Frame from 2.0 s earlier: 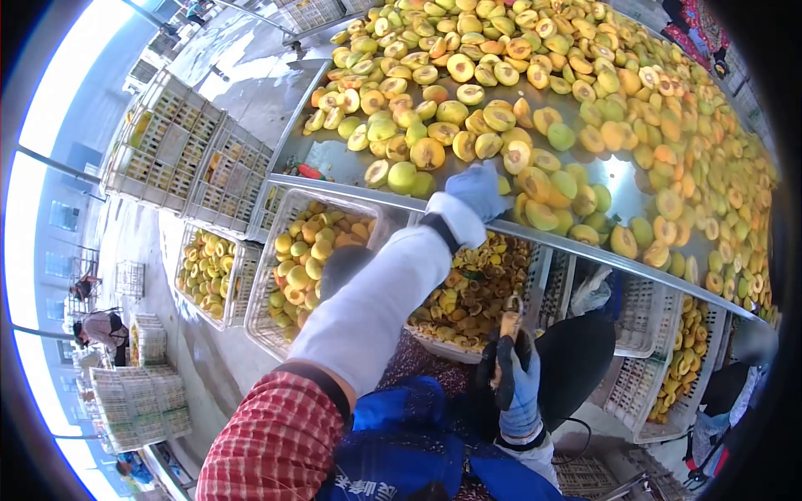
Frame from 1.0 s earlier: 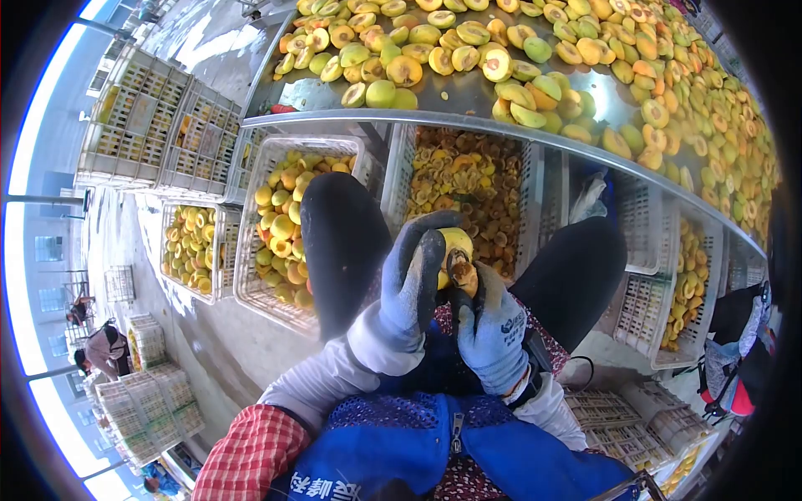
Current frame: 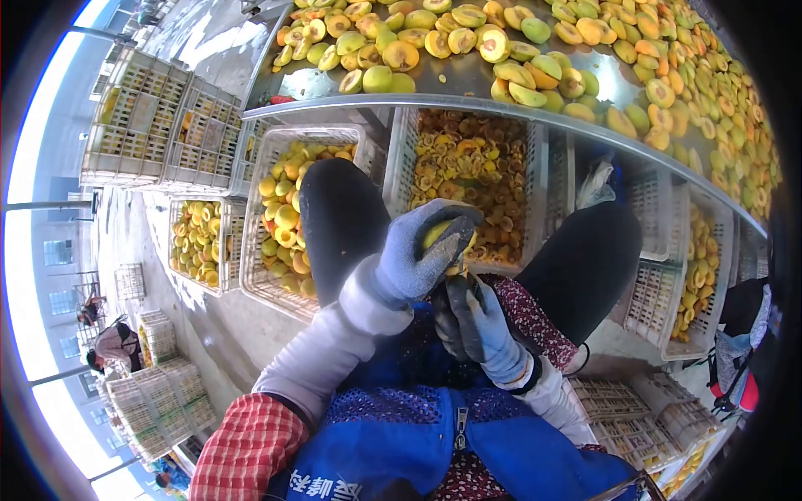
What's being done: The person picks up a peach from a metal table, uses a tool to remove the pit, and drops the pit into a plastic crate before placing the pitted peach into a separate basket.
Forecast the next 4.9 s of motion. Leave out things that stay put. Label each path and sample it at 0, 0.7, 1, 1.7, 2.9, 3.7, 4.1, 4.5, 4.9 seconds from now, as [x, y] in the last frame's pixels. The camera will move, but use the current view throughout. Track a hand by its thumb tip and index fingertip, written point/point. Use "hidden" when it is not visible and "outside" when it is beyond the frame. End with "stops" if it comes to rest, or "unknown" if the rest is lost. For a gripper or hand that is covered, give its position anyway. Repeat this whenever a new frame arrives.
wooden-handled pitting tool: [459, 267] [458, 266] [463, 268] [478, 247] [529, 191] [475, 243] [471, 264] [481, 261] [473, 268]
orange-yellow peach half: [400, 55] [400, 55] [400, 55] [400, 55] [481, 123] [466, 217] [459, 229] [471, 232] [466, 232]
left hand: [460, 231]/[472, 213] [451, 212]/[466, 219] [452, 216]/[462, 212] [356, 99]/[347, 95] [486, 126]/[482, 102] [449, 192]/[462, 188] [465, 218]/[463, 205] [464, 220]/[465, 203] [473, 218]/[469, 203]
right hand: [460, 285]/[446, 280] [471, 263]/[451, 287] [474, 263]/[460, 288] [493, 240]/[470, 258] [527, 198]/[507, 205] [471, 265]/[484, 246] [455, 289]/[462, 263] [465, 284]/[482, 251] [458, 289]/[461, 263]

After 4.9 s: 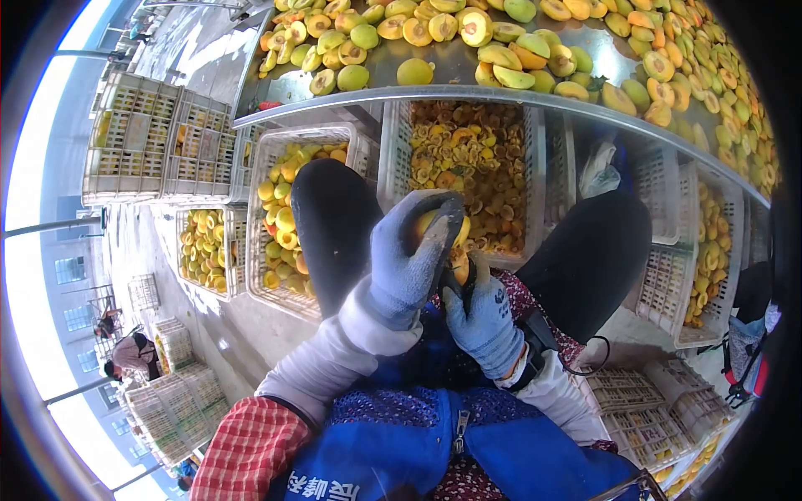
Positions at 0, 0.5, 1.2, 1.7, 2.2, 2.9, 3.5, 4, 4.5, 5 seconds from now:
wooden-handled pitting tool: [460, 266] [471, 263] [461, 260] [452, 264] [432, 278] [431, 299] [459, 246] [479, 196] [450, 239] [454, 261]
orange-yellow peach half: [445, 229] [454, 221] [467, 229] [395, 220] [408, 237] [437, 234] hidden hidden hidden hidden
yellow-green peach half: [353, 78] [353, 78] [353, 78] [353, 78] [353, 78] [353, 78] [353, 78] [405, 116] [423, 202] [428, 228]
left hand: [450, 215]/[448, 199] [472, 211]/[470, 192] [469, 206]/[474, 199] [358, 198]/[393, 186] [379, 217]/[396, 203] [433, 235]/[432, 203] [329, 80]/[314, 80] [394, 110]/[410, 92] [415, 195]/[425, 176] [438, 221]/[445, 207]
right hand: [444, 288]/[446, 261] [452, 283]/[463, 254] [471, 253]/[454, 283] [472, 253]/[439, 268] [432, 308]/[441, 269] [439, 290]/[428, 323] [473, 233]/[448, 259] [478, 203]/[463, 214] [443, 267]/[459, 228] [445, 286]/[463, 250]

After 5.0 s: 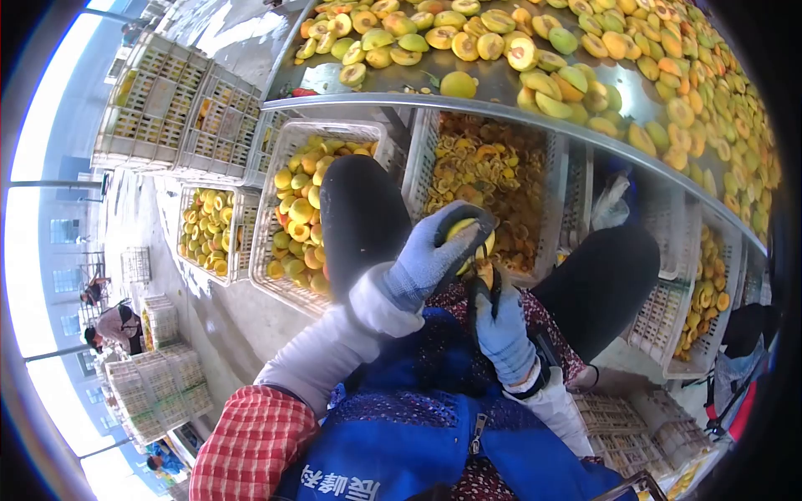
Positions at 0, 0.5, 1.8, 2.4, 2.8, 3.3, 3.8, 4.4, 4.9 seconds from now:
wooden-handled pitting tool: [485, 272] [496, 275] [501, 300] [514, 279] [520, 289] [524, 250] [514, 245] [501, 275] [503, 276]
yellow-green peach half: [470, 238] [486, 242] [506, 260] [473, 231] [291, 188] hidden hidden hidden hidden
yellow-green peach half: [459, 85] [459, 85] [459, 85] [459, 85] [459, 85] [494, 75] [504, 218] [500, 238] [502, 246]
left hand: [482, 232]/[488, 220] [495, 239]/[499, 219] [526, 260]/[530, 256] [447, 197]/[478, 207] [302, 175]/[292, 163] [503, 86]/[490, 68] [489, 188]/[498, 182] [520, 240]/[524, 221] [517, 241]/[523, 225]
right hand: [474, 295]/[494, 263] [487, 307]/[487, 269] [517, 295]/[491, 319] [524, 271]/[495, 289] [534, 278]/[509, 306] [533, 248]/[506, 268] [503, 270]/[520, 244] [484, 303]/[489, 269] [506, 283]/[488, 298]

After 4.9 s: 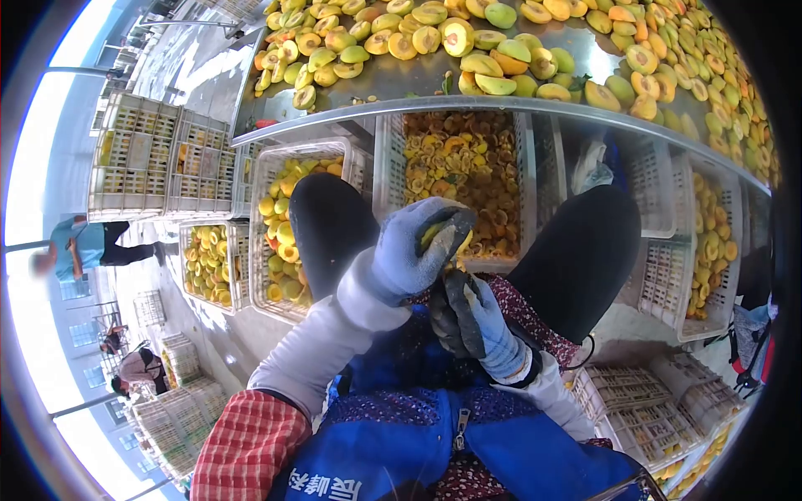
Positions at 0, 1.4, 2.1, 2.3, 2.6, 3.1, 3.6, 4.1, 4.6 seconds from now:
wooden-handled pitting tool: [455, 267] [447, 252] [478, 229] [483, 230] [495, 220] [437, 250] [448, 272] [461, 286] [508, 251]
yellow-green peach half: hidden hidden [459, 79] [459, 63] [476, 172] [420, 228] [426, 246] [433, 253] [459, 252]
left hand: [457, 230]/[463, 212] [414, 124]/[395, 103] [460, 94]/[457, 63] [459, 82]/[454, 40] [462, 165]/[482, 129] [399, 207]/[425, 196] [426, 234]/[439, 215] [456, 250]/[467, 240] [437, 251]/[442, 199]
right hand: [459, 274]/[444, 291] [456, 238]/[439, 273] [487, 221]/[464, 247] [492, 223]/[468, 248] [521, 215]/[482, 246] [430, 277]/[448, 235] [437, 296]/[456, 254] [452, 314]/[454, 275] [484, 269]/[487, 237]

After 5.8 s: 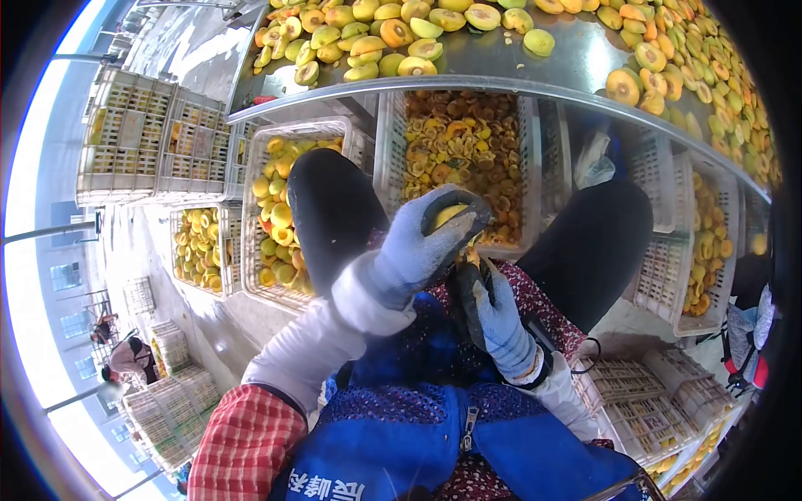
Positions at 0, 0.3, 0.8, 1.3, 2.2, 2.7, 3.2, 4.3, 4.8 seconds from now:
wooden-handled pitting tool: [471, 257] [468, 276] [476, 283] [466, 270] [485, 253] [503, 224] [511, 216] [467, 252] [473, 259]
yellow-green peach half: [452, 219] [458, 226] [471, 233] [470, 239] hidden hidden hidden hidden hidden
yellow-green peach half: [416, 66] [416, 66] [416, 66] [416, 66] [416, 66] [416, 66] [432, 55] [461, 220] [457, 227]
left hand: [472, 217]/[481, 207] [484, 228]/[489, 207] [490, 239]/[505, 215] [470, 217]/[485, 222] [243, 208]/[238, 209] [453, 100]/[447, 72] [441, 70]/[421, 56] [447, 204]/[465, 199] [461, 212]/[472, 201]
right hand: [465, 287]/[460, 259] [481, 264]/[464, 281] [491, 267]/[464, 304] [481, 260]/[464, 299] [501, 243]/[472, 268] [517, 218]/[487, 237] [521, 209]/[493, 226] [464, 278]/[484, 239] [460, 291]/[470, 252]

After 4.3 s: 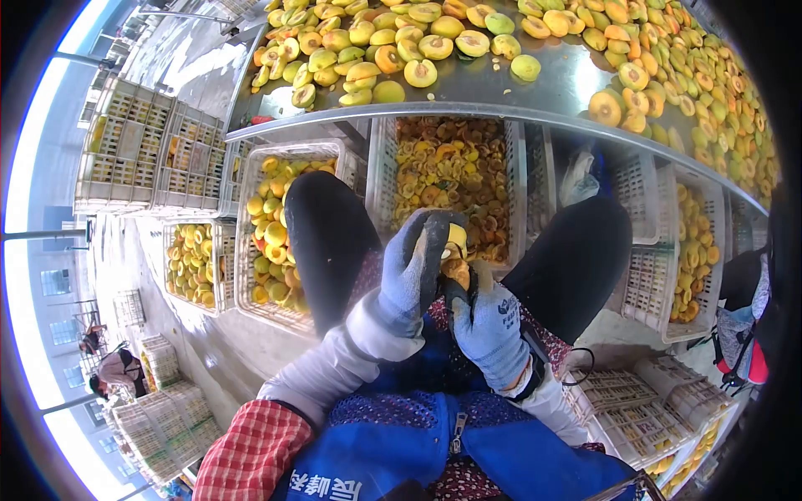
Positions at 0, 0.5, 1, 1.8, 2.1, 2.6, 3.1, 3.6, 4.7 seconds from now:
wooden-handled pitting tool: [456, 269] [462, 276] [470, 295] [475, 277] [478, 253] [528, 210] [474, 221] [447, 269] [470, 285]
yellow-green peach half: [451, 240] [448, 247] [471, 250] [242, 222] hidden hidden hidden hidden hidden
yellow-green peach half: [420, 73] [420, 73] [420, 73] [420, 73] [420, 73] [486, 136] [440, 229] [438, 242] [472, 253]
left hand: [438, 226]/[455, 221] [451, 233]/[461, 223] [489, 242]/[495, 236] [256, 220]/[243, 221] [422, 74]/[395, 64] [473, 151]/[486, 115] [425, 198]/[445, 191] [420, 222]/[439, 219] [458, 248]/[470, 231]
right hand: [454, 294]/[472, 258] [451, 305]/[459, 270] [488, 282]/[456, 317] [492, 266]/[460, 294] [495, 241]/[464, 269] [538, 212]/[509, 232] [446, 246]/[460, 207] [440, 292]/[454, 267] [460, 313]/[476, 274]

